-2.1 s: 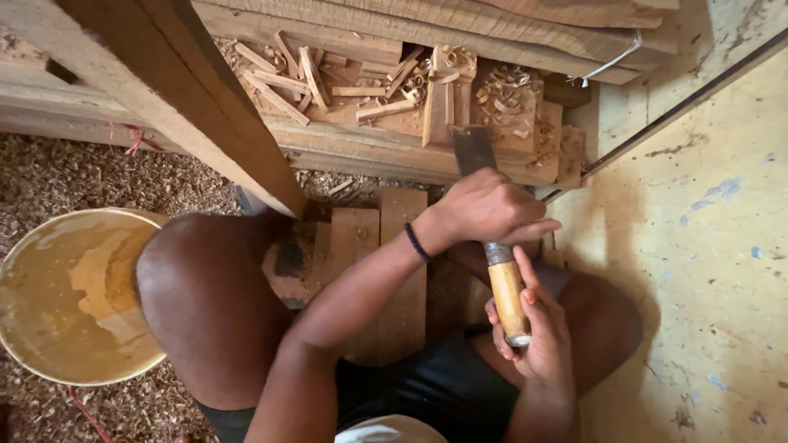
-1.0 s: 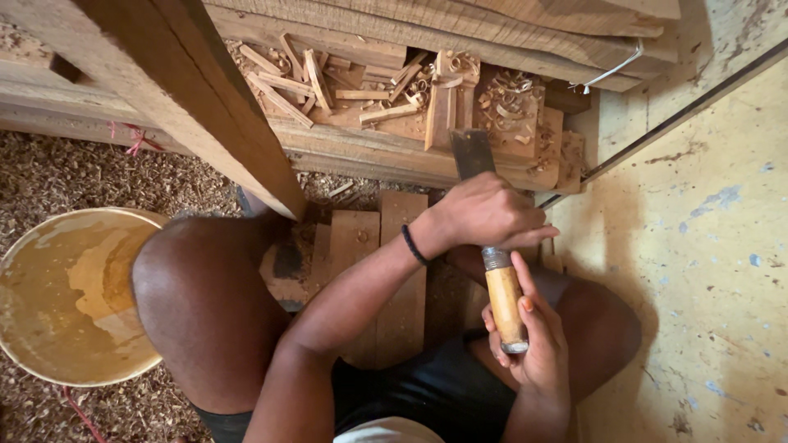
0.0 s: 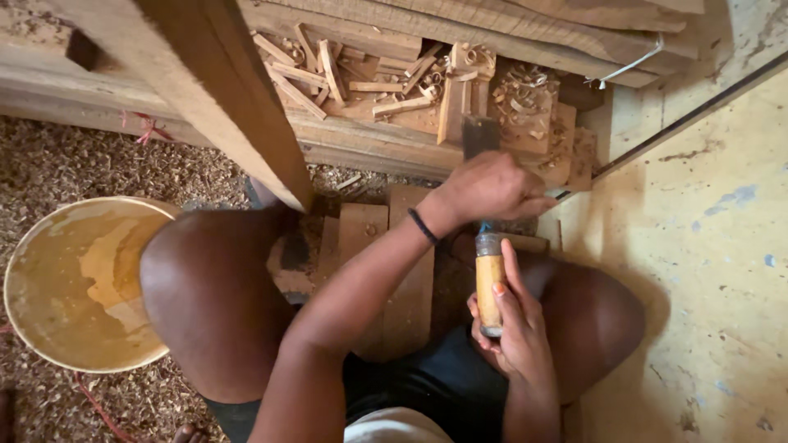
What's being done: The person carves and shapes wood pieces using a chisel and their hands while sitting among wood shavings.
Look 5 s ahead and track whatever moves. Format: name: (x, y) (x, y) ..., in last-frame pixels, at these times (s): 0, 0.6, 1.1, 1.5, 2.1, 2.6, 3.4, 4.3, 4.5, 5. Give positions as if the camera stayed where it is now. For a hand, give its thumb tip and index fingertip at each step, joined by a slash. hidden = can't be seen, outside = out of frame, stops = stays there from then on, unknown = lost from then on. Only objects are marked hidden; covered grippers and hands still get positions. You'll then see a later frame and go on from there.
wide chisel with wooden handle: (486, 226) (483, 215) (478, 185) (513, 188) (491, 218) (493, 222) (494, 223) (487, 235) (484, 234) (476, 234)
left hand: (553, 207)/(520, 203) (541, 191)/(523, 186) (543, 161)/(523, 156) (499, 142)/(483, 133) (476, 139)/(464, 108) (474, 128)/(468, 113) (464, 137)/(449, 71) (546, 242)/(519, 226) (543, 238)/(518, 223) (541, 230)/(509, 221)
right hand: (499, 285)/(505, 245) (493, 270)/(500, 231) (482, 236)/(495, 198) (518, 253)/(527, 217) (486, 278)/(506, 240) (493, 284)/(499, 248) (501, 283)/(506, 253) (510, 302)/(504, 263) (507, 298)/(502, 262) (495, 297)/(492, 261)

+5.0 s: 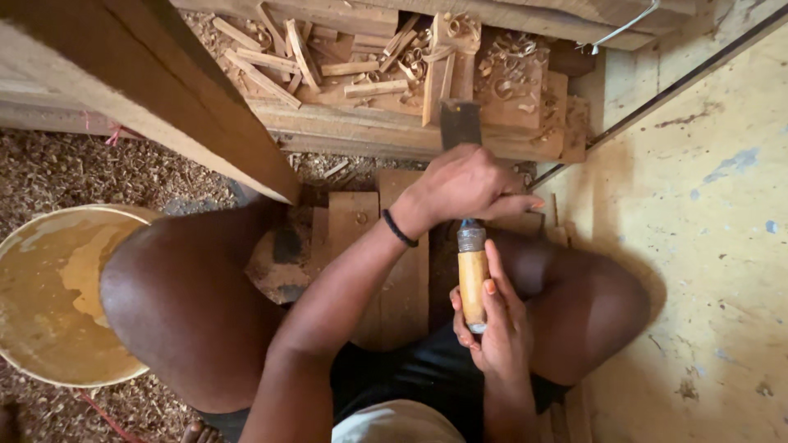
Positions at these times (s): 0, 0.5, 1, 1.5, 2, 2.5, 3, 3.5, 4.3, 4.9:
wide chisel with wooden handle: (469, 217) (469, 202) (470, 162) (528, 183) (497, 215) (489, 215) (483, 216) (482, 211) (482, 171) (515, 217)
left hand: (537, 209)/(503, 201) (538, 184)/(503, 181) (533, 140)/(506, 133) (608, 192)/(562, 179) (568, 217)/(521, 208) (558, 210)/(514, 203) (554, 199)/(513, 196) (551, 186)/(516, 185) (547, 140)/(539, 131) (464, 127)/(453, 84)
right hand: (492, 280)/(488, 243) (485, 265)/(488, 227) (484, 216)/(487, 183) (550, 256)/(543, 212) (533, 283)/(521, 240) (525, 280)/(512, 238) (514, 279)/(505, 238) (502, 273)/(503, 233) (507, 231)/(504, 194) (527, 275)/(532, 242)

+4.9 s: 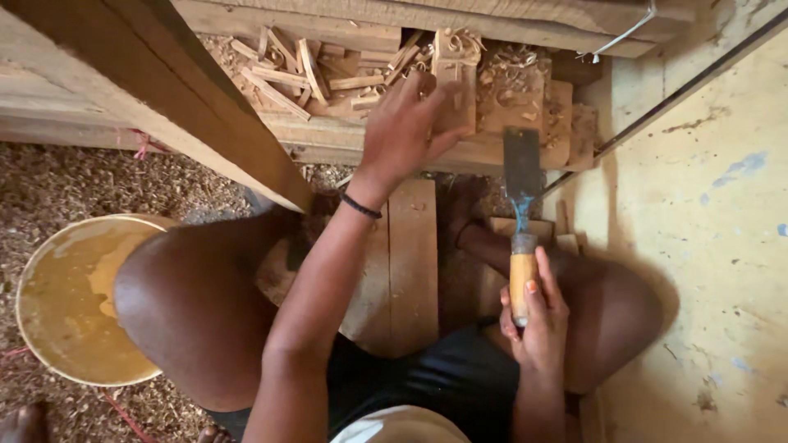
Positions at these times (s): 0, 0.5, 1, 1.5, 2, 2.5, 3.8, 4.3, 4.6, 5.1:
wide chisel with wooden handle: (522, 224) (515, 226) (521, 229) (498, 229) (499, 224) (494, 225) (489, 178) (529, 239) stops
left hand: (468, 135)/(456, 94) (462, 123)/(455, 106) (466, 126)/(465, 71) (565, 235)/(568, 185) (560, 226)/(533, 209) (563, 212)/(518, 203) (552, 177)/(526, 162) (471, 131)/(452, 100) (467, 132)/(458, 104) (463, 117)/(459, 99)
right hand: (535, 282)/(541, 250) (521, 284)/(530, 253) (532, 289)/(536, 256) (534, 297)/(522, 258) (538, 290)/(523, 252) (529, 287)/(516, 249) (517, 238)/(510, 203) (550, 296)/(545, 263) (544, 299)/(541, 269) (545, 302)/(542, 270)

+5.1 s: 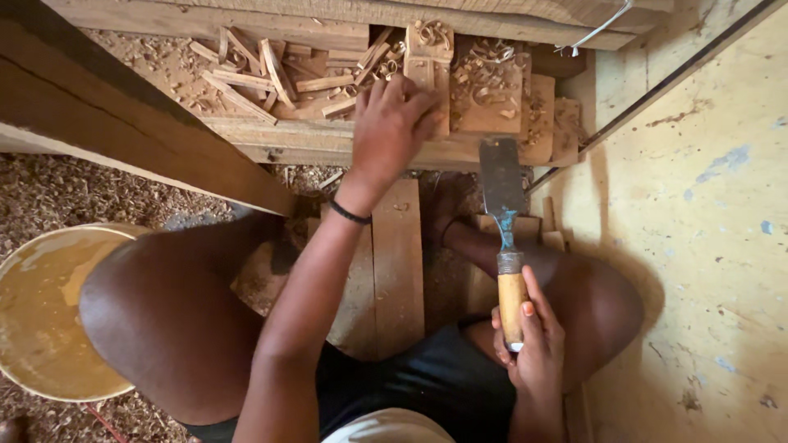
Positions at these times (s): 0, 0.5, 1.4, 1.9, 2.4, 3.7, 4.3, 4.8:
wide chisel with wooden handle: (507, 242) (503, 238) (470, 226) (469, 224) (472, 226) (463, 190) (483, 177) (497, 225)
left hand: (439, 115)/(435, 97) (480, 152)/(455, 74) (524, 209)/(492, 202) (521, 206)/(493, 200) (524, 205)/(492, 202) (514, 164)/(501, 158) (548, 158)/(527, 148) (559, 202)/(524, 197)
right hand: (528, 303)/(526, 270) (534, 307)/(523, 267) (506, 291)/(494, 253) (503, 291)/(492, 252) (506, 292)/(496, 254) (482, 249)/(484, 214) (511, 243)/(503, 204) (533, 292)/(521, 251)

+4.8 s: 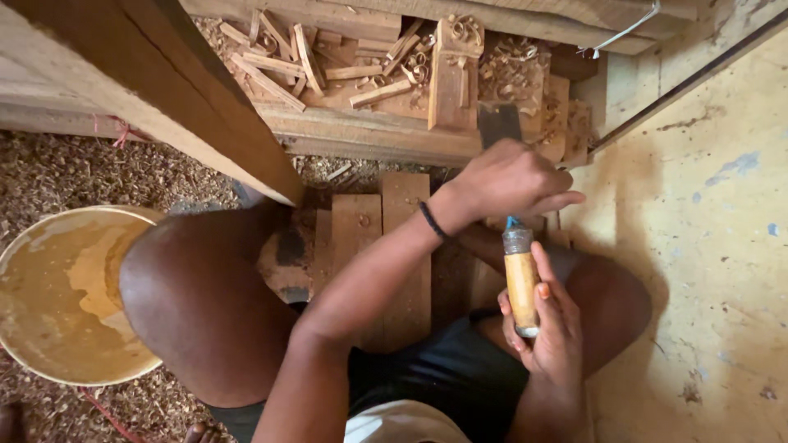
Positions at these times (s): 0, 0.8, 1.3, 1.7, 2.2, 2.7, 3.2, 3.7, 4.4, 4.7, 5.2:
wide chisel with wooden handle: (513, 220) (491, 220) (488, 206) (487, 190) (485, 169) (543, 217) (532, 226) (544, 238) (510, 228) (502, 227) (497, 221)
left hand: (578, 200)/(541, 194) (550, 189)/(515, 185) (547, 177)/(519, 173) (534, 157)/(512, 154) (541, 150)/(525, 140) (473, 117)/(462, 81) (461, 113)/(459, 94) (457, 112)/(460, 84) (545, 211)/(564, 139) (547, 223)/(528, 199) (540, 203)/(516, 192)
right hand: (547, 287)/(534, 247) (520, 282)/(511, 244) (513, 267)/(506, 231) (508, 246)/(503, 211) (512, 224)/(500, 189) (545, 270)/(557, 239) (533, 280)/(541, 250) (545, 297)/(555, 265) (542, 295)/(528, 256) (537, 292)/(523, 251) (529, 284)/(515, 246)

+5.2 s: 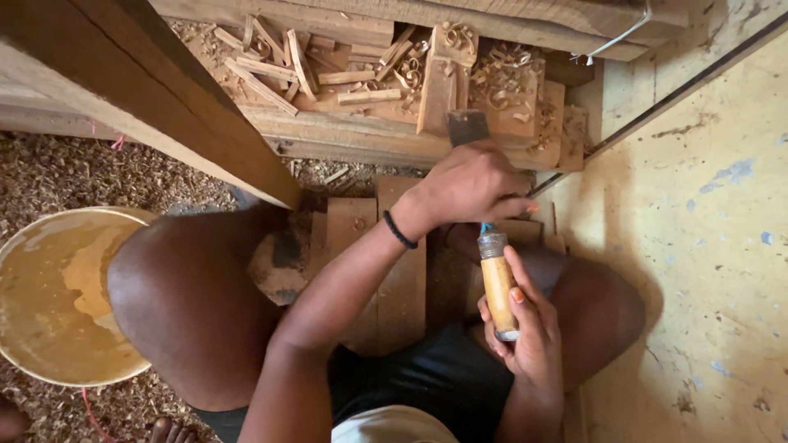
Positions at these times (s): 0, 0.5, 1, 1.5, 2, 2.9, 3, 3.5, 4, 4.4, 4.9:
wide chisel with wooden handle: (489, 226) (482, 220) (474, 194) (477, 176) (542, 218) (520, 211) (515, 210) stops
short wooden stick: (346, 78) (346, 78) (346, 78) (346, 78) (346, 78) (346, 78) (346, 78) (346, 78) (360, 62) (370, 51) (350, 35)
left hand: (531, 209)/(507, 197) (529, 193)/(504, 189) (520, 168)/(511, 162) (513, 151)/(511, 136) (457, 94)/(437, 81) outside outside (334, 57)/(331, 50) (392, 64)/(378, 44) (374, 62)/(340, 61) (325, 40)/(321, 51)
right hand: (520, 290)/(508, 251) (507, 279)/(501, 243) (491, 250)/(489, 214) (504, 233)/(495, 197) (540, 266)/(549, 236) (521, 267)/(528, 238) (518, 267)/(526, 234) (505, 260)/(519, 229) (498, 260)/(514, 228) (491, 264)/(512, 232) (491, 268)/(513, 233)

